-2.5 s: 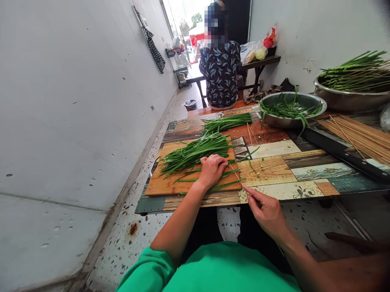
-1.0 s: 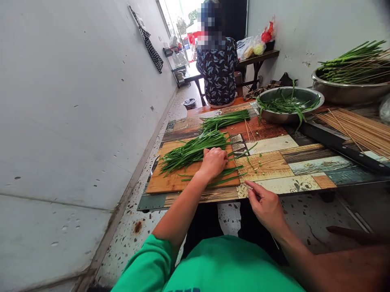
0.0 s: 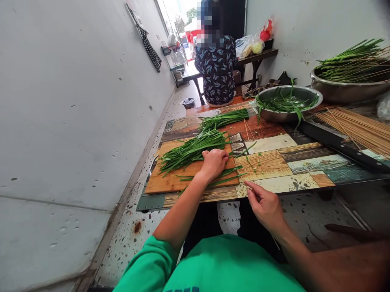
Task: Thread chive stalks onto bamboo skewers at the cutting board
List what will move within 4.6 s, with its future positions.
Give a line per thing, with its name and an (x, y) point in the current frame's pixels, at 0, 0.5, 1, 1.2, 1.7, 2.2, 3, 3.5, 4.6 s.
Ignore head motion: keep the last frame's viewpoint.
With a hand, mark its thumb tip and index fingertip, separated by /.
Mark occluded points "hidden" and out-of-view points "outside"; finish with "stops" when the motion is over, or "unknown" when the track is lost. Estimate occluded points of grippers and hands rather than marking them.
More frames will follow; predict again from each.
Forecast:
bamboo skewer: (243, 180) (243, 179) (242, 177) (242, 178) (243, 179) (242, 178) (239, 177) (237, 171) (240, 172)
small bunch of chive stalks: (218, 176) (218, 176) (218, 177) (217, 176) (217, 175) (218, 176) (219, 179) (218, 175) (220, 166)
left hand: (226, 157)/(228, 160) (227, 158)/(228, 160) (229, 160)/(230, 162) (225, 157)/(226, 157) (226, 156)/(227, 158) (226, 155)/(227, 158) (225, 157)/(226, 160) (225, 156)/(228, 157) (222, 147)/(226, 144)
right hand: (249, 190)/(243, 181) (248, 189)/(242, 181) (247, 186)/(241, 178) (248, 188)/(242, 180) (248, 188)/(242, 180) (246, 187)/(241, 179) (245, 186)/(237, 177) (242, 181)/(236, 171) (244, 182)/(239, 172)

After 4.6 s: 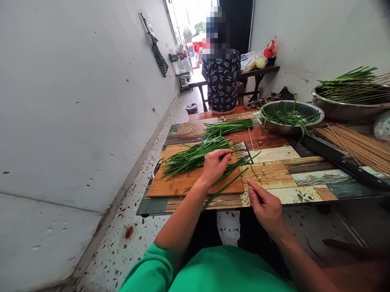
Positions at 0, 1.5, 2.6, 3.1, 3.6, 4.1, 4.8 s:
small bunch of chive stalks: (227, 174) (227, 175) (215, 180) (213, 180) (215, 180) (216, 178) (202, 180)
left hand: (230, 155)/(233, 152) (233, 160)/(237, 158) (229, 170)/(229, 169) (225, 169)/(228, 170) (223, 174)/(228, 171) (211, 181)/(206, 173) (231, 177)/(232, 176)
right hand: (251, 191)/(246, 181) (252, 189)/(248, 179) (248, 188)/(242, 182) (246, 188)/(240, 183) (247, 186)/(242, 181) (244, 185)/(242, 180) (242, 188)/(238, 185)

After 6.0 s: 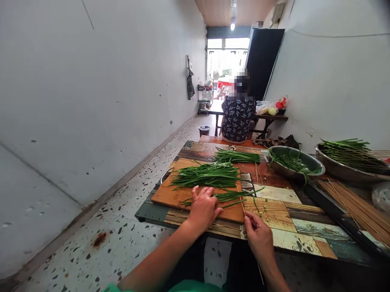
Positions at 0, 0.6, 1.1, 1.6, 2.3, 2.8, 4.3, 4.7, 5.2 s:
bamboo skewer: (244, 211) (244, 214) (243, 214) (218, 214) (237, 218) stops
small bunch of chive stalks: (221, 198) (208, 200) (207, 198) (199, 195) (221, 202) stops
left hand: (222, 210)/(217, 208) (240, 202)/(238, 202) (237, 199)/(236, 194) (180, 199)/(189, 187) (228, 189)/(227, 190) (227, 191)/(228, 192) stops
right hand: (246, 217)/(242, 213) (244, 218)/(241, 213) (244, 221)/(240, 216) (220, 229)/(216, 217) (239, 228)/(235, 216) stops

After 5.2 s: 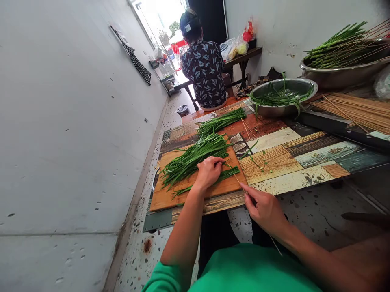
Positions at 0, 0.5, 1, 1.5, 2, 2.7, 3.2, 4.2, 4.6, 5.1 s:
left hand: (220, 163)/(225, 162) (221, 165)/(227, 163) (220, 165)/(222, 164) (223, 159)/(225, 161) (197, 141)/(198, 139) (224, 162)/(225, 163) (225, 162)/(226, 162) (225, 162)/(227, 162) (226, 165)/(229, 165) (211, 171)/(212, 172)

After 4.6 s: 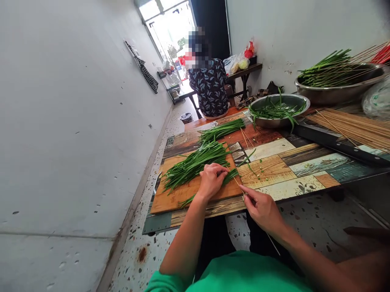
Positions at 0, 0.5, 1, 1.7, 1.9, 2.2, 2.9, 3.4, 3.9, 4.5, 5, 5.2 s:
small bunch of chive stalks: (222, 180) (214, 184) (219, 182) stops
left hand: (224, 171)/(227, 171) (210, 176)/(211, 177) (223, 168)/(224, 168) (224, 167)/(225, 165) (225, 167)/(226, 167) (225, 167)/(226, 167) (226, 168)/(228, 168) (215, 169)/(221, 168) (221, 166)/(221, 167) (223, 166)/(225, 166) stops

